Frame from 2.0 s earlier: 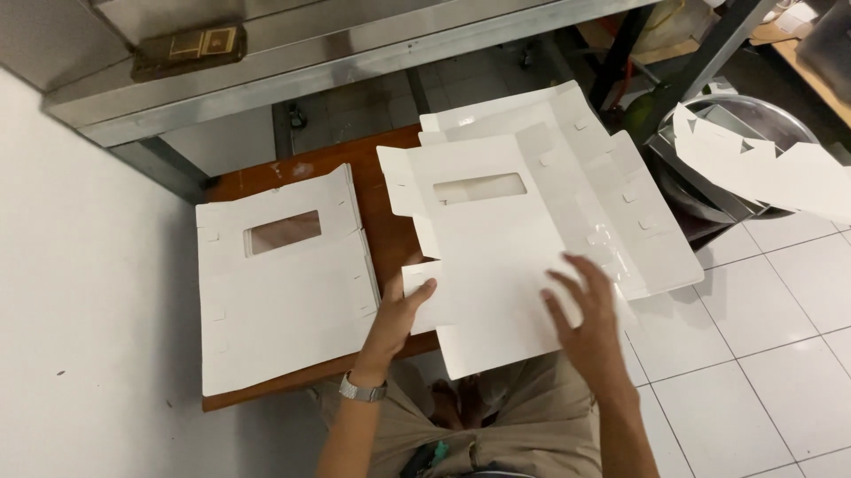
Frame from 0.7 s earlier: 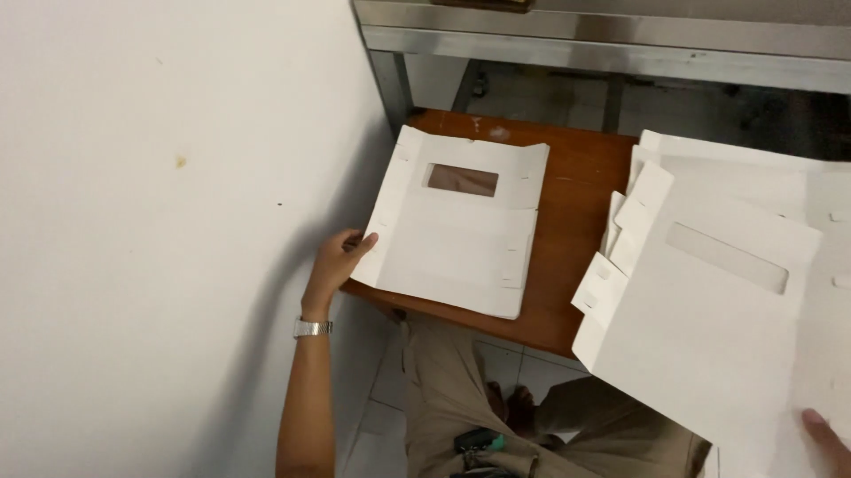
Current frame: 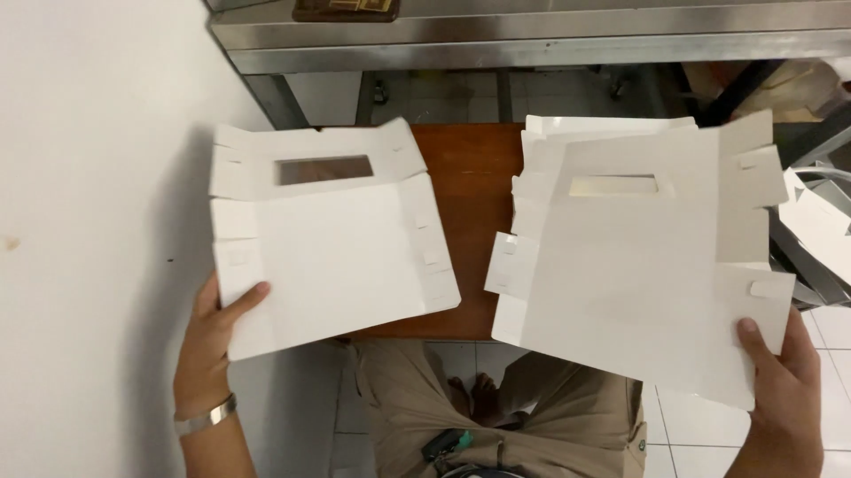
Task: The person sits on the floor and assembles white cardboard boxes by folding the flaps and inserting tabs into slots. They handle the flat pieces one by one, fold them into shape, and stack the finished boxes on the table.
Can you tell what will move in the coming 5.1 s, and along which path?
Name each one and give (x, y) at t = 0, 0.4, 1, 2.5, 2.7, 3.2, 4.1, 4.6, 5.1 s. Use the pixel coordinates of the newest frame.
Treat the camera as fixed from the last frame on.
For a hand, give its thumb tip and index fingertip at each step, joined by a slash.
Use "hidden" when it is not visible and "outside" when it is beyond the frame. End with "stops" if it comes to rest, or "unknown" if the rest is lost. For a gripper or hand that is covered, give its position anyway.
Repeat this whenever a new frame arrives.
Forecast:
bundle of small white windowed box blanks: (332, 242) (219, 240) (278, 262) outside outside stops
small white windowed box blank: (641, 259) (473, 208) (429, 236) (388, 239) (368, 242) stops
small white windowed box blank: hidden (630, 234) (630, 234) (630, 234) (630, 234) (639, 227) (558, 284) (535, 287) (537, 279)
left hand: (269, 284)/(257, 252) (149, 354)/(125, 327) (201, 353)/(186, 321) (417, 309)/(400, 274) (430, 345)/(402, 275) (409, 340)/(412, 308) (478, 283)/(481, 274) (453, 274)/(459, 271) (453, 290)/(440, 261)
right hand: (741, 320)/(749, 290) (574, 266)/(592, 241) (467, 277)/(470, 247) outside (599, 351)/(605, 306) (676, 292)/(658, 314) (493, 408)/(492, 400) (641, 333)/(633, 333) (636, 325)/(653, 320)

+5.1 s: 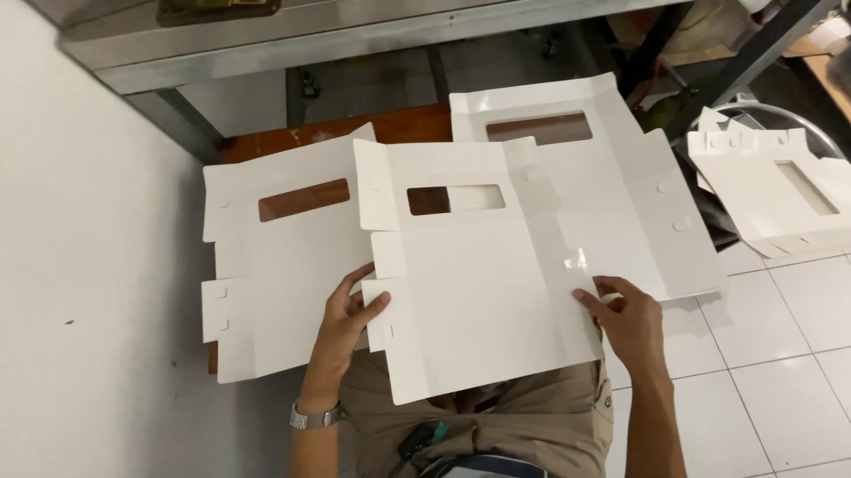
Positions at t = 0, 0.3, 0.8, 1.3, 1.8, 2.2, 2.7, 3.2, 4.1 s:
small white windowed box blank: (479, 266) (475, 265) (485, 261) (292, 260) (307, 255) (300, 260) stops
large white windowed box blank: (605, 199) (605, 199) (605, 199) (605, 199) (605, 199) (605, 199) (582, 191) (573, 188) (540, 210)
left hand: (388, 296)/(375, 266) (381, 305)/(382, 294) (343, 264)/(348, 242) (216, 283)/(188, 275) (227, 280)/(197, 265) (365, 282)/(362, 270) (491, 305)/(480, 262) (495, 285)/(497, 257) (434, 285)/(434, 258)
right hand: (578, 295)/(595, 286) (588, 284)/(591, 304) (607, 244)/(611, 240) (384, 240)/(381, 226) (411, 262)/(416, 251) (471, 298)/(484, 273) (607, 239)/(593, 240) (507, 288)/(506, 275) (473, 323)/(473, 279)

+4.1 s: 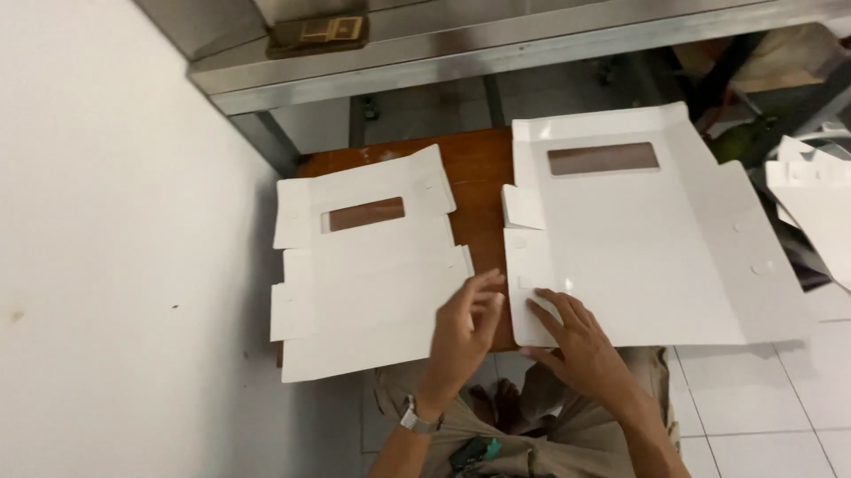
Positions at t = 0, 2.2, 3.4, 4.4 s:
bundle of small white windowed box blanks: (818, 212) (786, 201) (311, 349) (346, 332)
small white windowed box blank: (368, 266) (372, 290) (336, 215) hidden
left hand: (495, 298)/(495, 273) (295, 326)/(291, 308) (273, 333)/(285, 314) (268, 361)/(251, 339)
right hand: (528, 341)/(529, 297) (803, 317)/(836, 309) (437, 339)/(451, 301) (455, 344)/(478, 296)

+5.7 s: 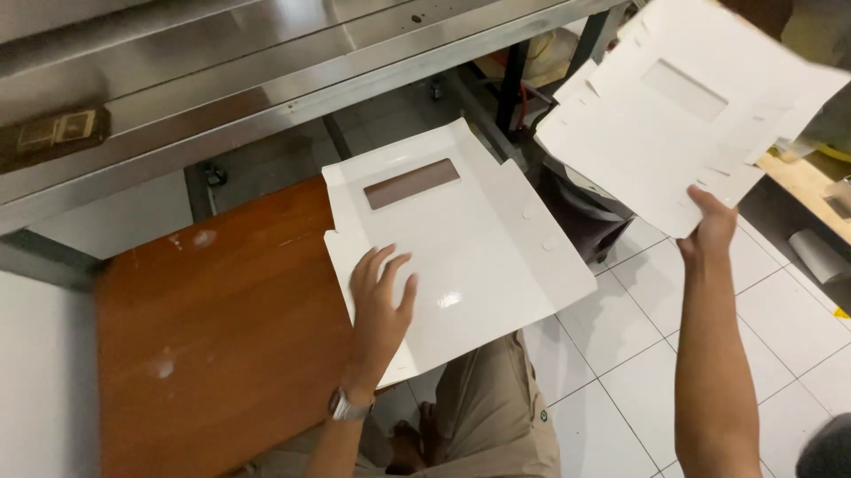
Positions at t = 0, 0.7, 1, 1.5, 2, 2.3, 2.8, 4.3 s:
bundle of small white windowed box blanks: (685, 119) (413, 266) stops
large white windowed box blank: (449, 252) (449, 252) (433, 246) (440, 239) (407, 252) (403, 240) (407, 241) (527, 156)
left hand: (412, 277)/(408, 257) (353, 336)/(355, 314) (357, 348)/(354, 316) (356, 355)/(335, 319) (384, 362)/(336, 309) (397, 353)/(375, 319) (381, 352)/(387, 344) (388, 336)/(395, 314)
right hand: (687, 189)/(701, 167) (424, 385)/(419, 336) (369, 386)/(362, 353) (478, 288)/(458, 296) (402, 299)/(398, 315) (415, 291)/(403, 295) (425, 318)/(412, 314) (598, 239)/(596, 284)

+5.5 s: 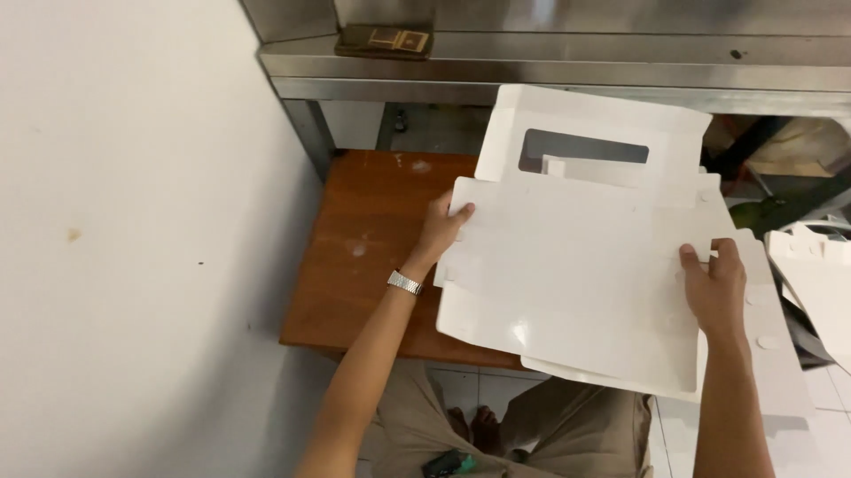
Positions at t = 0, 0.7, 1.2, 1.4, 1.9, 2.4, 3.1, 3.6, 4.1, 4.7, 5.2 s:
large white windowed box blank: (578, 246) (404, 255) (393, 245) (397, 246) (397, 246) (397, 246) (397, 246) (397, 246) (397, 246) (397, 246) hidden
large white windowed box blank: hidden (636, 275) (636, 275) (636, 275) (636, 275) (648, 282) (675, 234) (617, 291) (487, 194) (390, 233) (388, 239)
left hand: (472, 204)/(475, 198) (325, 229)/(319, 208) (329, 240)/(326, 207) (338, 252)/(325, 221) (359, 273)/(348, 246) (544, 328)/(543, 314) (548, 287)/(559, 275) (551, 292)/(549, 251) (361, 265)/(352, 220) (309, 240)/(287, 214) (505, 349)/(511, 350)
right hand: (684, 246)/(699, 251) (472, 272)/(491, 247) (445, 280)/(469, 253) (437, 291)/(464, 255) (461, 315)/(467, 288) (564, 342)/(559, 327) (671, 331)/(651, 323) (722, 340)/(769, 332) (578, 289)/(583, 290) (475, 276)/(489, 264) (541, 347)/(551, 329)

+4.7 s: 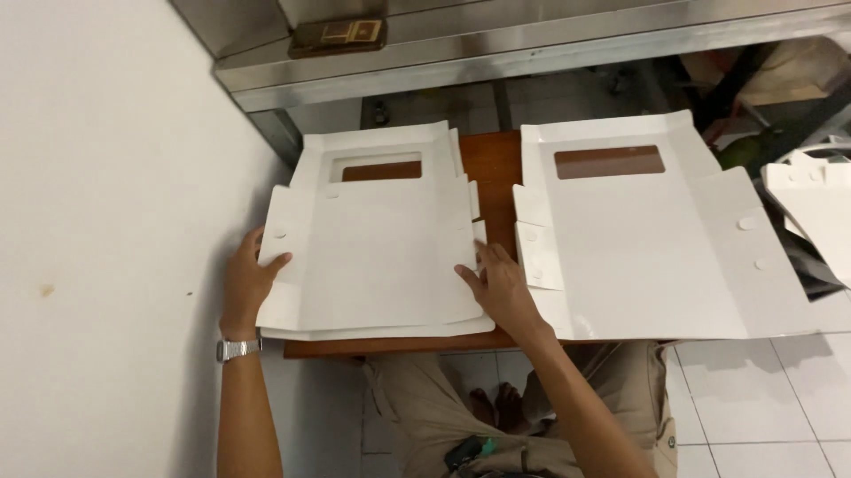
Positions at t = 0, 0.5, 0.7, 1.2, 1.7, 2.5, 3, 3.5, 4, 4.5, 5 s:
large white windowed box blank: (645, 236) (646, 229) (644, 231) (642, 231) (646, 231) (844, 172) (589, 247) (604, 254) (407, 245) (370, 237) (370, 240)
left hand: (293, 254)/(267, 230) (501, 332)/(506, 332) (536, 334)/(545, 326) (555, 296)/(548, 290) (555, 266)/(544, 268) (534, 266)/(526, 265) (523, 225)/(513, 206) (482, 243)/(491, 233) (304, 243)/(300, 235) (284, 225)/(270, 215) (443, 277)/(451, 271)
right hand: (462, 263)/(475, 248) (537, 324)/(546, 304) (571, 310)/(562, 305) (551, 289)/(563, 269) (583, 268)/(575, 265) (759, 214)/(759, 213) (560, 309)/(548, 288) (700, 278)/(717, 293) (534, 252)/(535, 244) (455, 257)/(463, 231) (522, 265)/(538, 254)

